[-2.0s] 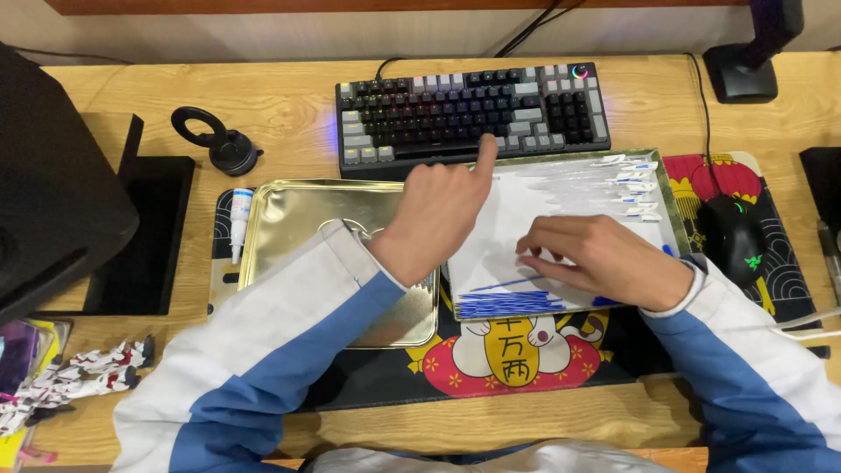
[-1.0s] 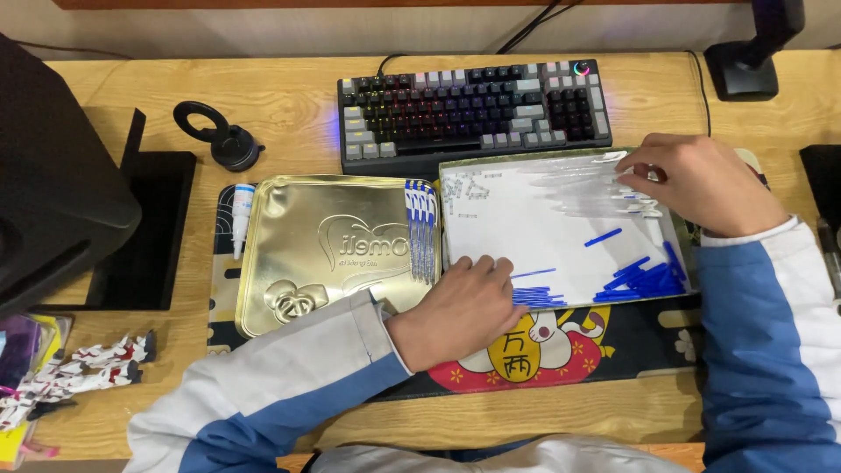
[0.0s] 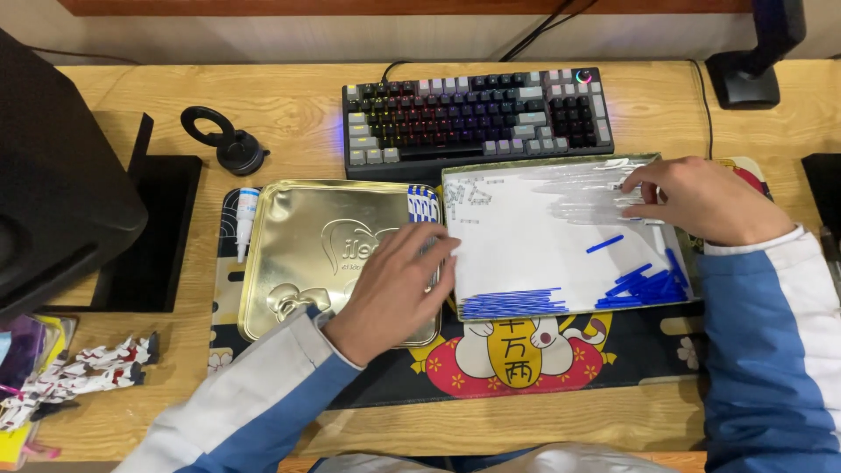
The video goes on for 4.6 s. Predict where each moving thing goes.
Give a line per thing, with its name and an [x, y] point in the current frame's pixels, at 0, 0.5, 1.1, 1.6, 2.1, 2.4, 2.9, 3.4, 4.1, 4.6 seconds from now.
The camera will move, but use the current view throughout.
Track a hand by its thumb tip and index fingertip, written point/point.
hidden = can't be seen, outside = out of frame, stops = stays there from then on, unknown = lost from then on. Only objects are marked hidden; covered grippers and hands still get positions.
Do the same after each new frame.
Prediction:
clear ballpoint pen with white clip: [413, 213] [413, 213] [408, 219] [410, 220] [410, 217] [410, 219] [407, 219] [394, 214] [388, 217] [425, 235]
left hand: [453, 264]/[458, 245] [412, 257]/[425, 229] [407, 255]/[411, 226] [411, 260]/[421, 228] [415, 263]/[423, 225] [417, 264]/[426, 227] [418, 264]/[416, 222] [406, 254]/[396, 221] [386, 238]/[394, 206] [411, 264]/[429, 226]
right hand: [627, 216]/[625, 195] [487, 245]/[497, 245] [455, 247]/[460, 252] [454, 248]/[463, 257] [455, 250]/[465, 259] [456, 251]/[462, 259] [456, 253]/[458, 259] [455, 254]/[461, 263] [450, 260]/[455, 265] [437, 298]/[457, 304]

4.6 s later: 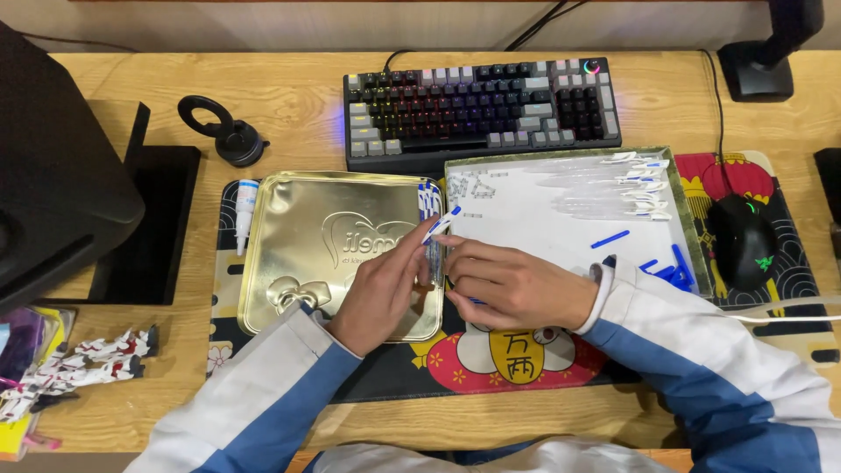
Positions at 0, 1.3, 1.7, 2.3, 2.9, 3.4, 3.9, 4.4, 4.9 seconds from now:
clear ballpoint pen with white clip: [432, 233] [457, 265] [455, 268] [440, 251] [446, 267] [442, 267] [449, 265] [479, 236] [451, 184]
blue pen plunger: hidden hidden [506, 255] [575, 202] [610, 238] [606, 260] hidden hidden hidden
left hand: [414, 259]/[433, 221] [443, 277]/[463, 249] [447, 281]/[448, 261] [422, 264]/[436, 272] [429, 275]/[438, 272] [426, 274]/[434, 275] [439, 276]/[452, 259] [446, 231]/[474, 227] [417, 188]/[441, 181]
right hand: [442, 295]/[462, 300] [487, 257]/[493, 260] [531, 261]/[518, 252] [599, 215]/[594, 200] [625, 262]/[601, 230] [606, 260]/[599, 256] [553, 257]/[536, 236] [499, 251]/[489, 236] [543, 201]/[540, 199]

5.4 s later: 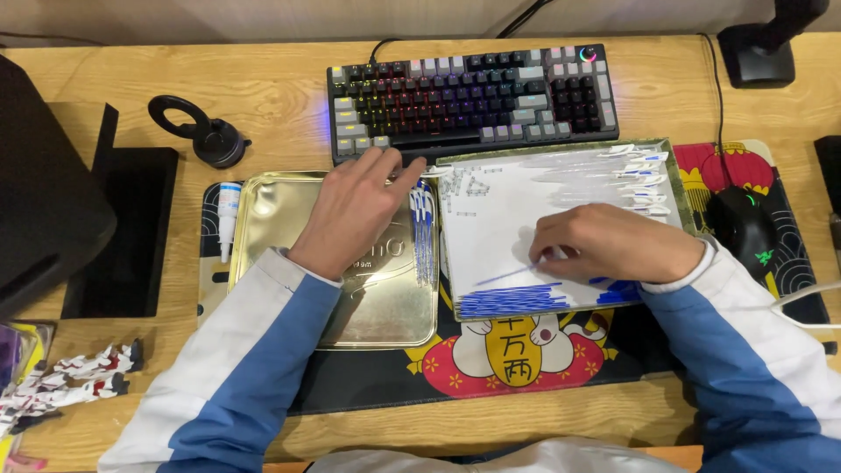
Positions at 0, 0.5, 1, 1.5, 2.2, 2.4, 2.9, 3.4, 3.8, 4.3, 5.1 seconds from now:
clear ballpoint pen with white clip: [430, 173] [489, 226] [579, 159] [621, 155] [607, 151] [607, 151] hidden hidden hidden hidden hidden
clear ballpoint pen with white clip: hidden hidden [415, 220] [415, 220] [415, 220] [415, 220] [415, 220] [414, 223] [411, 219] [404, 211] [433, 227]
thin blue ink refill: [509, 273] [534, 264] [534, 264] [534, 264] [534, 264] [528, 277] hidden hidden hidden hidden hidden
left hand: [394, 177]/[419, 169] [441, 248]/[489, 222] [509, 319]/[514, 289] [513, 316]/[495, 303] [507, 303]/[518, 261] [506, 303]/[515, 269] [423, 230]/[439, 211] [409, 225]/[409, 202] [410, 223]/[405, 204] [405, 218]/[396, 201] [432, 244]/[438, 215]
right hand: [540, 264]/[536, 263] [502, 245]/[494, 224] [591, 170]/[591, 160] [635, 163]/[631, 153] [542, 259]/[541, 239] [529, 281]/[540, 276] [493, 287]/[494, 286] [446, 260]/[457, 268] [447, 261]/[459, 268] [448, 259]/[461, 270] [458, 303]/[469, 302]

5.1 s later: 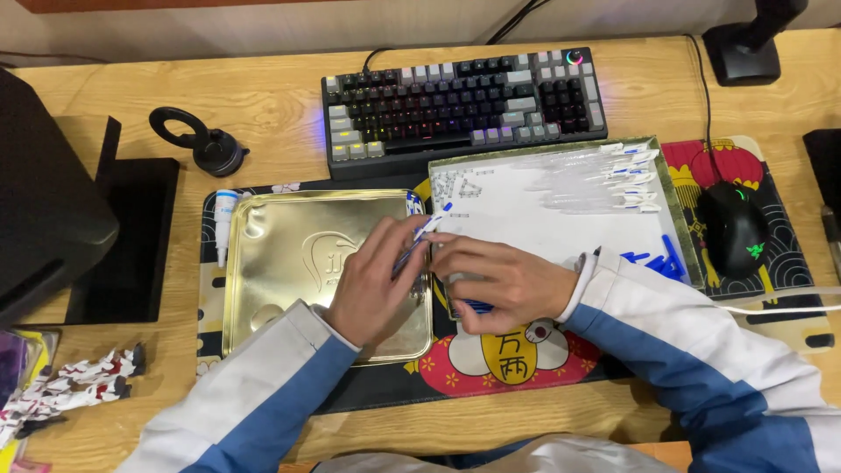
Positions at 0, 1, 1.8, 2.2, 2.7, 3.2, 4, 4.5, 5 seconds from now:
clear ballpoint pen with white clip: [423, 231] [427, 224] [435, 240] [431, 239] [430, 238] [449, 255] [476, 239] [428, 190] [422, 183]
blue pen plunger: hidden hidden [523, 188] [601, 255] [613, 266] hidden hidden hidden hidden
thin blue ink refill: hidden hidden hidden hidden hidden hidden hidden [497, 213] [485, 277]
left hand: [423, 249]/[428, 221] [412, 257]/[427, 218] [409, 256]/[431, 232] [416, 255]/[432, 233] [417, 250]/[429, 231] [423, 269]/[457, 243] [451, 241]/[467, 238] [407, 198]/[429, 195] [408, 193]/[427, 189]
right hand: [448, 305]/[459, 304] [445, 254]/[458, 278] [545, 192]/[553, 181] [616, 253]/[604, 250] [615, 279]/[605, 271] [534, 257]/[518, 221] [492, 245]/[483, 244] [509, 218]/[506, 219] [494, 284]/[483, 273]

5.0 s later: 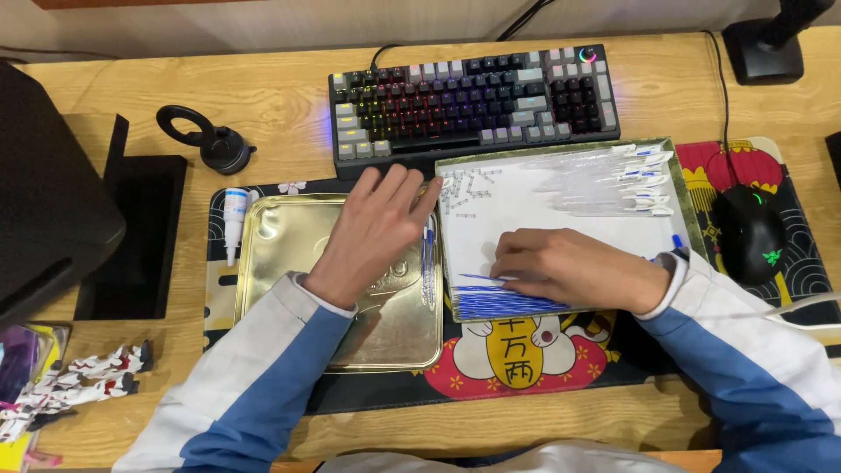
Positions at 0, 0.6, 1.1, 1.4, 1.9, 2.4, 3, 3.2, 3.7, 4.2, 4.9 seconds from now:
clear ballpoint pen with white clip: [432, 184] [442, 186] [467, 189] [493, 204] [613, 144] [621, 149] [602, 150] [602, 150] [602, 150] hidden hidden
left hand: [417, 191]/[437, 187] [420, 190]/[440, 187] [436, 208]/[465, 192] [463, 222]/[485, 203] [430, 206]/[454, 178] [424, 204]/[439, 184] [425, 202]/[437, 182] [423, 208]/[434, 187] [419, 208]/[427, 188] [402, 211]/[401, 192] [422, 229]/[403, 216]
right hand: [503, 285]/[492, 274] [475, 250]/[462, 226] [480, 218]/[473, 189] [495, 212]/[488, 204] [630, 148]/[628, 135] [637, 157]/[634, 142] [601, 160]/[602, 147] [522, 208]/[509, 195] [499, 222]/[492, 183] [485, 232]/[474, 196] [486, 240]/[481, 237]

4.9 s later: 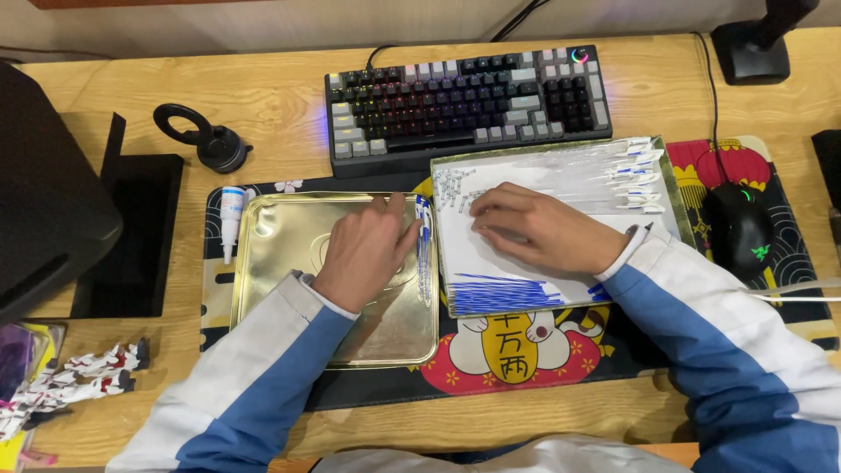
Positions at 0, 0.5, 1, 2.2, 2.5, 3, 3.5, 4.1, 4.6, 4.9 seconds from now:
clear ballpoint pen with white clip: [420, 236] [411, 218] [399, 216] [437, 236] [434, 227] [434, 225] [429, 230] [426, 236] [434, 242] [443, 255]
left hand: [417, 225]/[398, 213] [414, 226]/[400, 215] [397, 224]/[388, 218] [440, 251]/[459, 201] [432, 247]/[446, 202] [432, 258]/[443, 198] [418, 277]/[438, 206] [429, 263]/[444, 209] [434, 260]/[458, 219] [444, 263]/[460, 241]
right hand: [481, 235]/[476, 233] [482, 239]/[467, 231] [476, 261]/[448, 233] [446, 281]/[455, 284] [444, 282]/[454, 285] [441, 285]/[451, 285] [439, 298]/[448, 287] [434, 299]/[451, 295] [463, 240]/[470, 257] [476, 248]/[472, 249]

